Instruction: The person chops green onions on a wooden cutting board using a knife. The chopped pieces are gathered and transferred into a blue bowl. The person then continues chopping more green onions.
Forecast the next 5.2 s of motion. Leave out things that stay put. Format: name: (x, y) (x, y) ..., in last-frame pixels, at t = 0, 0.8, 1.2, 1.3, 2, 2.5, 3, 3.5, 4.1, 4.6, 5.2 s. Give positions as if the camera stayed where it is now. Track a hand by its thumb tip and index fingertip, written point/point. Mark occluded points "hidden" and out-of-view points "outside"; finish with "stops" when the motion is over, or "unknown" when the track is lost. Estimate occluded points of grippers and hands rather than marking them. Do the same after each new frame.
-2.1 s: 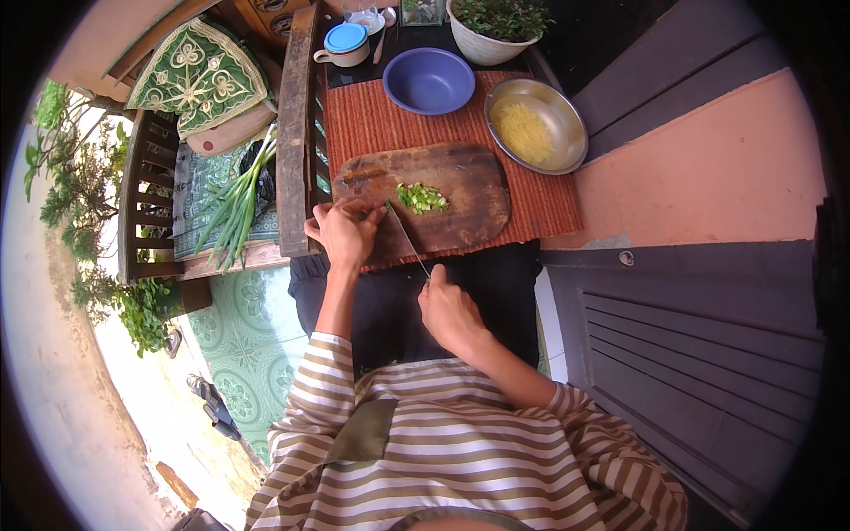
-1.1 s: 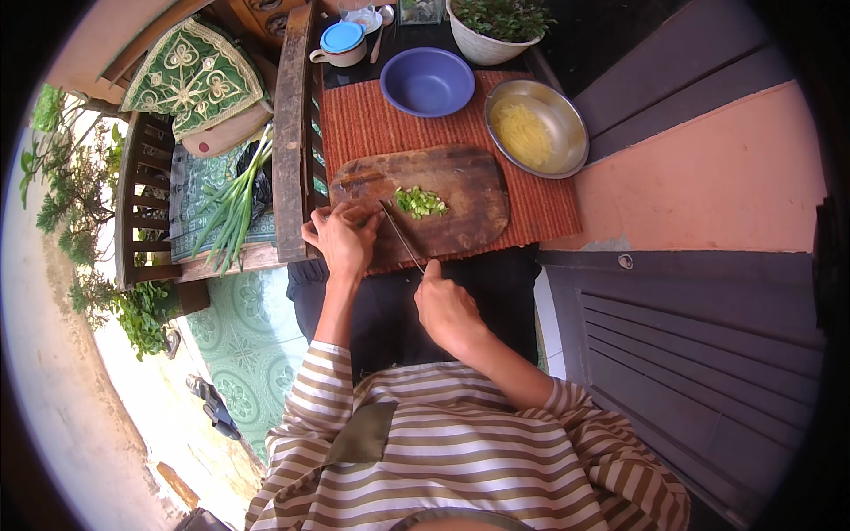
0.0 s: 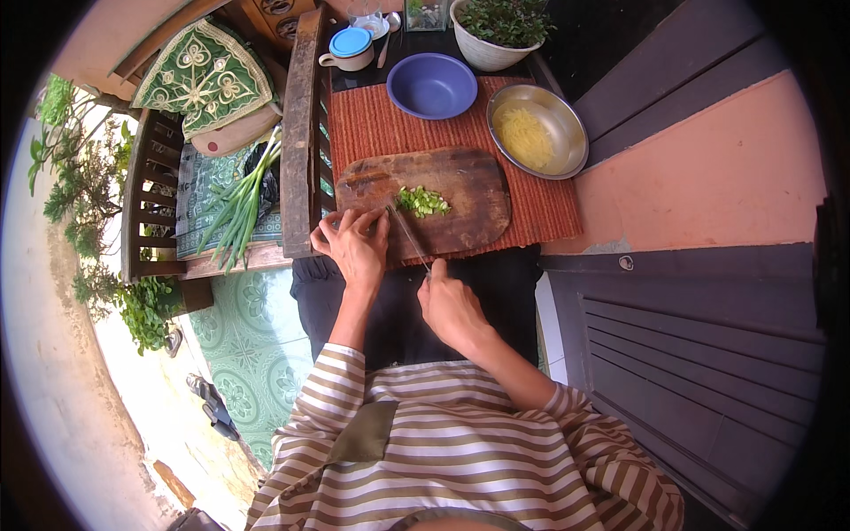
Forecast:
right hand: (425, 282)/(438, 276) (426, 289)/(432, 282) (426, 298)/(439, 294) (425, 297)/(439, 293) (427, 288)/(439, 279) (424, 288)/(432, 279) (424, 293)/(437, 289) (432, 276)/(444, 269) (432, 285)/(446, 277) (426, 285)/(436, 278) (430, 284)/(444, 280)

